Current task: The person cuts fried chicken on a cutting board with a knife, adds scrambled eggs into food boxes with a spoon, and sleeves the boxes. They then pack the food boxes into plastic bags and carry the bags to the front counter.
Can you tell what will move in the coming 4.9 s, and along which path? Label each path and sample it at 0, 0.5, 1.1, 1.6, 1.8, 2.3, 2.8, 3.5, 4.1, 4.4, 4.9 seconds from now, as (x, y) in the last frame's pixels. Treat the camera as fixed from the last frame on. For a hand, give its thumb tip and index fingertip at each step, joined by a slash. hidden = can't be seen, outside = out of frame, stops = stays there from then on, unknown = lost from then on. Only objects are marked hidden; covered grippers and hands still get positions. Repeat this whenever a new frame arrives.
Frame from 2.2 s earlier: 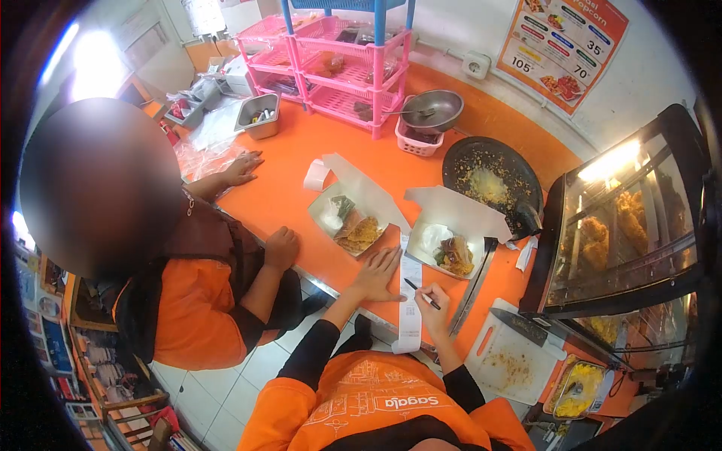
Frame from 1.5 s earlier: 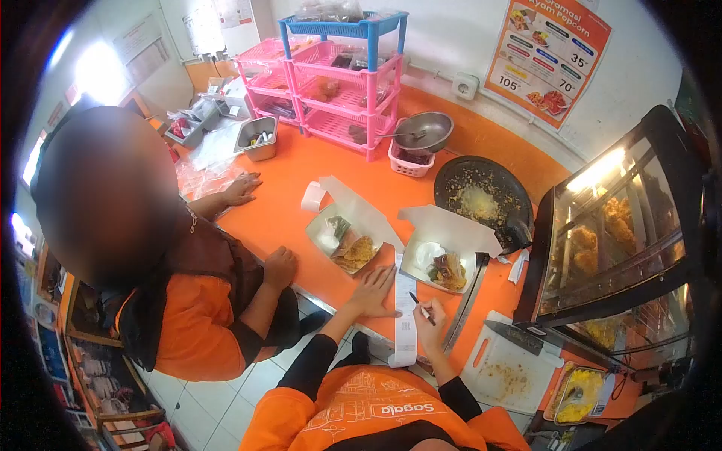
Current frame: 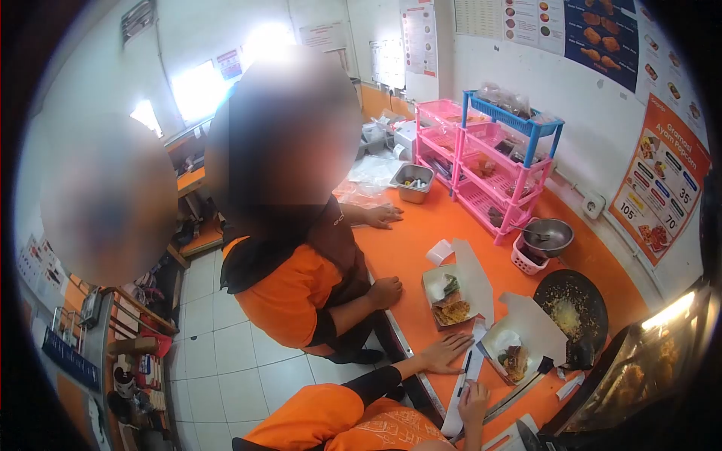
black pen: (465, 372) (464, 373) (460, 375) (460, 375) (460, 375) (460, 375) (458, 371) (446, 324) (464, 326) stops
long white order receipt: (465, 379) (464, 377) (462, 380) (462, 380) (462, 380) (462, 380) (456, 380) (453, 331) (462, 332) stops
left hand: (463, 371)/(471, 339) (462, 370)/(471, 338) (461, 363)/(471, 340) (436, 369)/(441, 347) (422, 376)/(422, 352) (401, 442)/(385, 433) (471, 409)/(472, 388) (474, 345)/(462, 324) (472, 351)/(470, 330) (468, 350)/(465, 329) (464, 348)/(465, 329)
right hand: (471, 390)/(475, 378) (465, 389)/(469, 381) (468, 392)/(469, 386) (424, 414)/(431, 401) (414, 424)/(413, 410) unknown

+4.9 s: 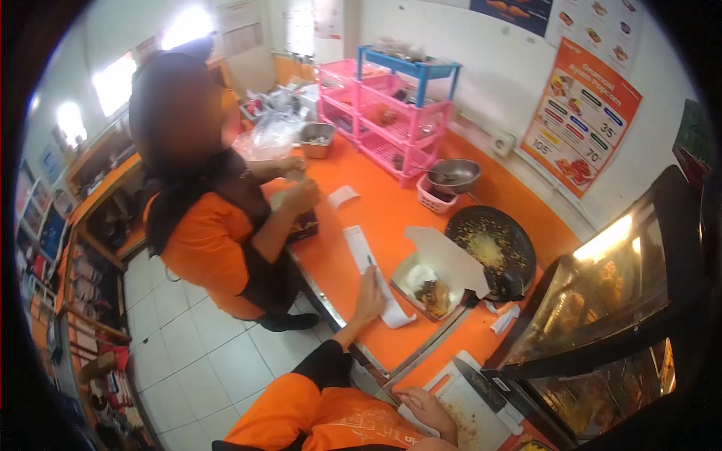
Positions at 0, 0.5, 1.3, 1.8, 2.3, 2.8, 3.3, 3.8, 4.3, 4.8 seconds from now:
left hand: (377, 288)/(373, 268) (382, 286)/(383, 271) (398, 281)/(402, 269) (395, 291)/(396, 282) (403, 288)/(392, 281) (406, 270)/(400, 265) (406, 267)/(404, 273) (417, 245)/(422, 225) (425, 270)/(440, 251) (431, 252)/(431, 250)
right hand: (404, 400)/(400, 395) (431, 281)/(430, 275) (414, 295)/(417, 291) (422, 302)/(416, 298) (448, 311)/(449, 301) (459, 305)/(463, 296) (470, 305)/(477, 296) (481, 297)/(489, 293) (462, 282)/(483, 274) (464, 272)/(483, 270)

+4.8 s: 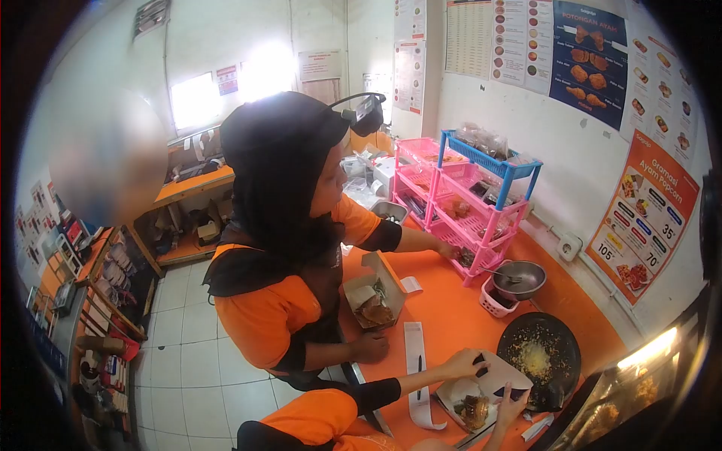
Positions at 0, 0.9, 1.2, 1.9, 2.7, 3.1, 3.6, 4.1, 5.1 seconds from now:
left hand: (485, 364)/(485, 361) (448, 384)/(463, 377) (456, 381)/(467, 374) (453, 384)/(466, 375) (450, 385)/(461, 374) (475, 431)/(475, 414) unknown
right hand: (511, 384)/(529, 382) (491, 428)/(497, 416) (495, 418)/(500, 414) (496, 417)/(503, 410) (478, 437)/(513, 422) unknown

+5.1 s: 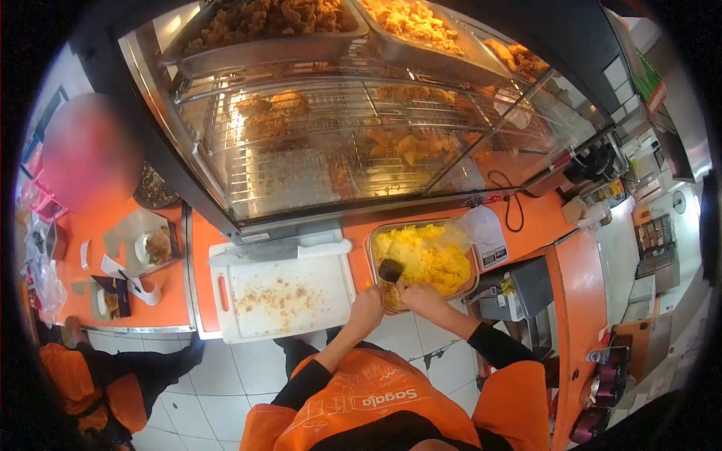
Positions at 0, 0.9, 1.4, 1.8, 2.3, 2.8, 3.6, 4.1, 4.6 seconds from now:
dark-sided food box: (106, 298) (106, 298) (106, 298) (106, 298) (106, 298) (106, 298) (130, 285) (129, 286) (121, 287)
black measuring spoon: (393, 273) (409, 271) (400, 294) (412, 279) (260, 291) (85, 307) (97, 289) (91, 287) (92, 296)
left hand: (379, 296)/(375, 297) (382, 297)/(377, 303) (386, 301)/(385, 307) (380, 299)/(379, 317) (244, 325)/(260, 346) (99, 333)/(97, 329) (92, 309)/(90, 302) (95, 308)/(92, 303) (92, 309)/(92, 307)
right hand: (407, 295)/(407, 286) (421, 282)/(427, 284) (413, 304)/(418, 305) (427, 277)/(438, 285) (271, 289)/(288, 296) (89, 305)/(94, 312) (103, 297)/(103, 295) (94, 294)/(95, 293) (89, 300)/(96, 299)

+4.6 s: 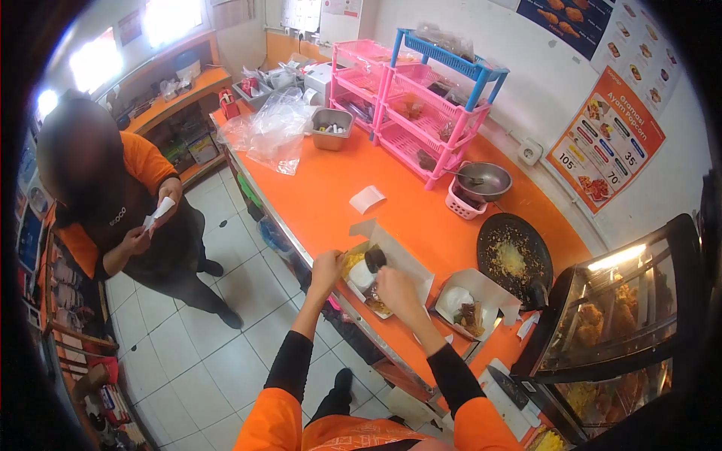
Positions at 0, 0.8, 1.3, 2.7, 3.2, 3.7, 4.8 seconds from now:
black measuring spoon: (376, 263) (356, 272) (362, 269) (512, 373) outside outside outside
left hand: (344, 256)/(343, 252) (342, 266)/(342, 265) (347, 268)/(348, 267) (448, 382)/(445, 376) outside outside outside/(530, 446)
right hand: (382, 270)/(382, 275) (340, 269)/(343, 266) (377, 269)/(378, 276) (521, 386)/(511, 391) outside outside outside

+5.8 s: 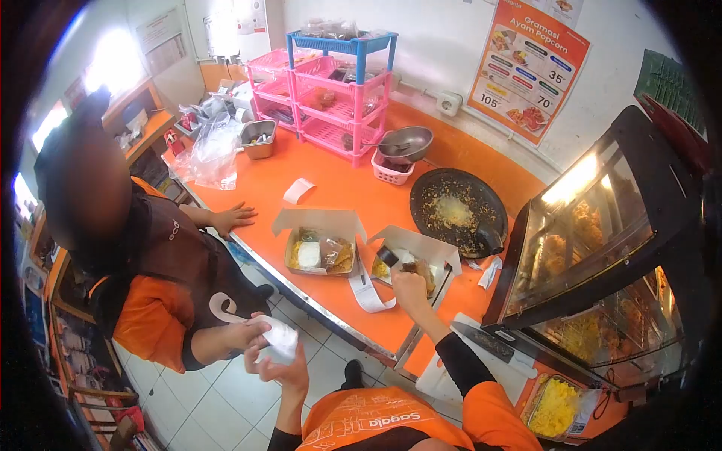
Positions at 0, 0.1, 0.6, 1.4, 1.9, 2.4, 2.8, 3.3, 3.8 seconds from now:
black measuring spoon: (389, 259) (389, 261) (405, 273) (547, 411) stops
long curled white receipt: (269, 331) (273, 332) (336, 359) (584, 408) (617, 417) (660, 347) (674, 300) (677, 305) (675, 318)
left hand: (296, 335)/(266, 348) (284, 335)/(260, 341) (355, 388)/(357, 386) (615, 378)/(616, 376) (616, 414)/(614, 421) (604, 399)/(601, 391) (553, 393)/(549, 379) (516, 396)/(519, 381) (378, 399)/(386, 385)
right hand: (399, 277)/(399, 272) (398, 279)/(398, 274) (418, 283)/(412, 285) (578, 413)/(572, 404) (642, 390)/(644, 376) unknown

